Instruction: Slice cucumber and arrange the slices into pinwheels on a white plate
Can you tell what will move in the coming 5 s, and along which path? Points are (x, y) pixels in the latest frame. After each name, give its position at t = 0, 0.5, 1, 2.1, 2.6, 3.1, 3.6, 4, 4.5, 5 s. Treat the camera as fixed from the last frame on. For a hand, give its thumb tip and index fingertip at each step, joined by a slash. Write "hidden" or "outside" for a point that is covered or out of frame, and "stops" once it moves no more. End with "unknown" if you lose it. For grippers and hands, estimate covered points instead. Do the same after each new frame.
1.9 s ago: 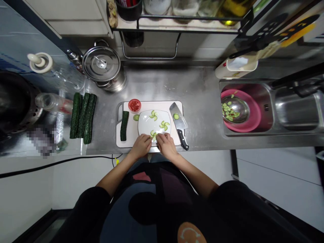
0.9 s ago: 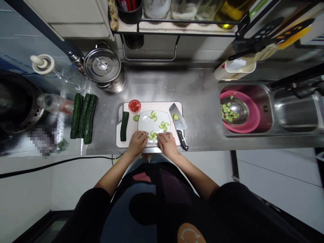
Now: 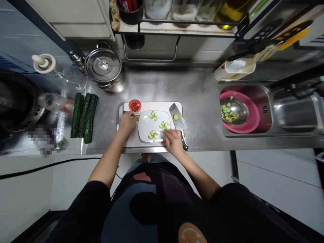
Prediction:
thin cucumber slice: (137, 117) (147, 132) (144, 126) stops
thin cucumber slice: hidden (137, 118) (137, 118) (137, 118) (137, 118) (137, 118) (137, 118) (138, 116) (142, 124) (147, 133)
left hand: (135, 117)/(135, 117) (147, 133)/(145, 132) (140, 129)/(141, 127) (143, 136)/(144, 129) (145, 137)/(144, 129) (145, 137)/(144, 129) (136, 117)/(136, 116) (137, 117)/(137, 116) (141, 123)/(140, 122) (148, 136)/(146, 132)
right hand: (165, 136)/(161, 133) (150, 133)/(147, 130) (147, 127)/(147, 126) (147, 132)/(145, 127) (147, 133)/(146, 127) (147, 133)/(146, 127) (153, 141)/(149, 138) (152, 146)/(148, 143) (153, 133)/(149, 129) (149, 132)/(148, 132)

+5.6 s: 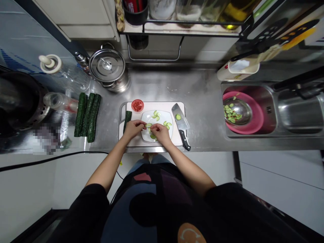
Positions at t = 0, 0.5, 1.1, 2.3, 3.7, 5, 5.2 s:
left hand: (144, 125)/(146, 125) (145, 124)/(147, 124) (146, 123)/(147, 124) (142, 125)/(146, 124) (136, 109)/(136, 109) (144, 123)/(145, 125) (145, 125)/(146, 127)
right hand: (151, 130)/(150, 129) (151, 129)/(149, 128) (149, 129)/(148, 129) (150, 137)/(146, 134) (156, 136)/(153, 134) (151, 123)/(148, 123) (147, 124)/(147, 125)

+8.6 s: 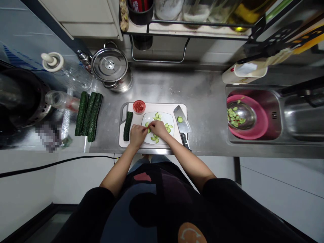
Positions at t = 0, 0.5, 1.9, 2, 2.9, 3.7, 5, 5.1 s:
small red chili piece: hidden hidden (157, 126) (158, 126) (158, 117) stops
left hand: (146, 129)/(147, 129) (146, 129)/(146, 130) (155, 126)/(155, 128) (155, 125)/(156, 127) (156, 117)/(157, 119) stops
right hand: (151, 126)/(147, 128) (151, 126)/(147, 127) (159, 128)/(157, 128) (159, 127)/(157, 127) (161, 118)/(158, 118) stops

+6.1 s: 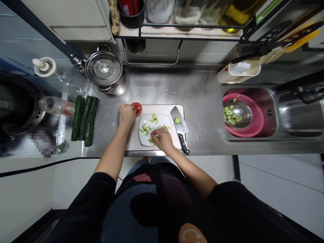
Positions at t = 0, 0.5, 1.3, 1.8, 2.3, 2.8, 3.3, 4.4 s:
small red chili piece: hidden (139, 117) (158, 139) (164, 130) stops
left hand: (134, 110)/(135, 111) (138, 116)/(140, 117) (158, 139)/(159, 140) (160, 131)/(162, 131) (164, 129)/(165, 129) (164, 129)/(165, 130) (163, 129)/(165, 130) (136, 117)/(138, 116)
right hand: (153, 136)/(150, 137) (155, 133)/(152, 134) (160, 139)/(158, 142) (167, 131)/(166, 133) (167, 130)/(166, 132) (167, 130)/(166, 132) (167, 130)/(166, 132) (163, 136)/(161, 137)

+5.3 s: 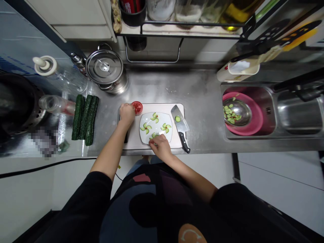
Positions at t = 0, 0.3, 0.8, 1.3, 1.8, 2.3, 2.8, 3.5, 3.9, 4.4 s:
small red chili piece: hidden hidden (146, 126) (156, 142) (155, 142) (156, 139) stops
left hand: (133, 108)/(134, 110) (132, 108)/(134, 110) (149, 125)/(147, 128) (155, 143)/(155, 143) (153, 142)/(155, 143) (153, 138)/(154, 140) stops
right hand: (150, 143)/(148, 145) (151, 140)/(149, 142) (151, 129)/(149, 127) (155, 141)/(157, 143) (156, 141)/(156, 142) (159, 139)/(156, 139) stops

